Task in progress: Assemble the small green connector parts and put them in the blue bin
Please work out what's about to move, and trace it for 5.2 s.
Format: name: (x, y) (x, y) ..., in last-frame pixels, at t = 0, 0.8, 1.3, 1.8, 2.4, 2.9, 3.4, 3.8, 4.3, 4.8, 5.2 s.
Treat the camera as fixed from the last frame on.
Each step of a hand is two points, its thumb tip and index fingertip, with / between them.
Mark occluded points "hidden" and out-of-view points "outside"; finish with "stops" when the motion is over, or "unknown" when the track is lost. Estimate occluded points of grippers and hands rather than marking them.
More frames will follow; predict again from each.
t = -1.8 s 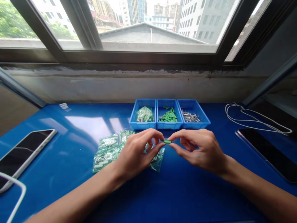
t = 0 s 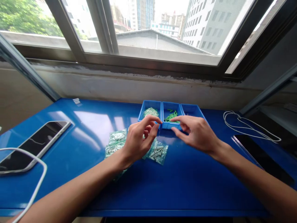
small clear green bag of parts: (158, 152) (174, 131) (172, 132) (173, 136) (175, 135) (154, 112) stops
small clear green bag of parts: hidden hidden hidden hidden hidden (143, 147) (146, 147) (149, 149) (177, 131) (174, 130) (175, 133)
left hand: (159, 125)/(161, 125) (171, 131)/(166, 138) (167, 133)/(168, 130) (170, 133)/(164, 142) (169, 135)/(163, 144) (146, 123)/(141, 120) (147, 155)/(150, 150) (152, 147)/(152, 150) (179, 129)/(171, 136) (165, 131)/(170, 124) (174, 131)/(168, 142)
right hand: (173, 128)/(170, 122) (173, 132)/(180, 132) (177, 135)/(174, 131) (176, 133)/(179, 145) (179, 136)/(181, 151) (177, 140)/(177, 151) (173, 145)/(175, 155) (171, 144)/(168, 143) (180, 130)/(180, 139) (181, 136)/(175, 125) (178, 130)/(187, 149)

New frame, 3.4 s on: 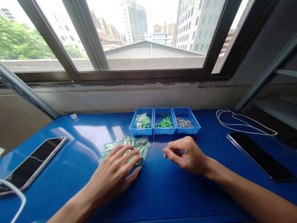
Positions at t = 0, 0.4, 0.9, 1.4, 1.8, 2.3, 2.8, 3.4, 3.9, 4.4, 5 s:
small clear green bag of parts: (138, 156) (138, 159) (164, 137) (162, 136) (164, 139) (161, 138) (144, 117) (143, 120) stops
small clear green bag of parts: (143, 142) (143, 142) (143, 142) (143, 142) (143, 142) (143, 142) (143, 142) (148, 147) (164, 137) stops
left hand: (139, 164)/(143, 159) (142, 156)/(142, 158) (166, 135)/(160, 142) (154, 138)/(158, 131) (162, 137)/(158, 149) (155, 139)/(158, 135) (142, 114)/(140, 122) (146, 147)/(151, 143) (161, 133)/(158, 136) (157, 138)/(158, 136) (160, 135)/(155, 143)
right hand: (162, 152)/(166, 162) (161, 150)/(160, 149) (166, 136)/(169, 145) (171, 142)/(162, 131) (166, 135)/(177, 154) (167, 140)/(162, 137) (165, 142)/(168, 154) (164, 145)/(167, 155) (165, 138)/(165, 142) (168, 139)/(162, 135) (166, 134)/(167, 146)

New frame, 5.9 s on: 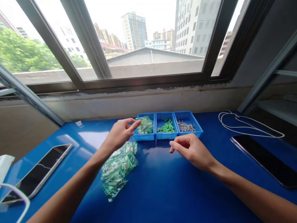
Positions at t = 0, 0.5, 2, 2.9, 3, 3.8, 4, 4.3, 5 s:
small clear green bag of parts: (127, 163) (123, 165) (165, 141) (163, 140) (164, 143) (145, 124) stops
small clear green bag of parts: (129, 148) (129, 148) (129, 148) (129, 148) (129, 148) (129, 148) (129, 148) (131, 155) (165, 141)
left hand: (145, 122)/(139, 130) (129, 167)/(126, 154) (160, 142)/(163, 138) (156, 142)/(161, 136) (157, 142)/(161, 141) (132, 125)/(135, 123) (125, 150)/(127, 144) (132, 157)/(138, 145) (166, 139)/(166, 150)
right hand: (168, 143)/(172, 156) (167, 147)/(171, 160) (170, 142)/(164, 137) (170, 143)/(165, 135) (169, 142)/(165, 142) (169, 142)/(168, 157) (167, 147)/(167, 162) (167, 147)/(167, 161) (166, 144)/(169, 148)

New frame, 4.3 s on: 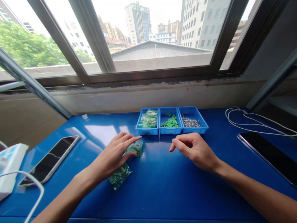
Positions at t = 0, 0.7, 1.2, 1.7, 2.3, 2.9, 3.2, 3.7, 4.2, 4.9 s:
small clear green bag of parts: (135, 148) (171, 134) (168, 136) (169, 136) (169, 139) (150, 118) stops
small clear green bag of parts: (120, 145) (120, 145) (120, 145) (120, 145) (120, 145) (120, 145) (119, 147) (150, 136) (169, 135) (169, 140)
left hand: (136, 150)/(142, 139) (170, 133)/(170, 144) (161, 137)/(168, 130) (168, 137)/(166, 150) (166, 138)/(161, 151) (129, 125)/(130, 126) (120, 147)/(120, 137) (151, 140)/(148, 139) (168, 130)/(169, 139) (169, 135)/(168, 149)
right hand: (171, 141)/(171, 155) (170, 138)/(173, 142) (175, 141)/(168, 129) (172, 135)/(172, 148) (175, 133)/(179, 154) (172, 140)/(174, 159) (170, 145)/(173, 163) (167, 147)/(165, 148) (173, 134)/(169, 136) (171, 137)/(173, 147)

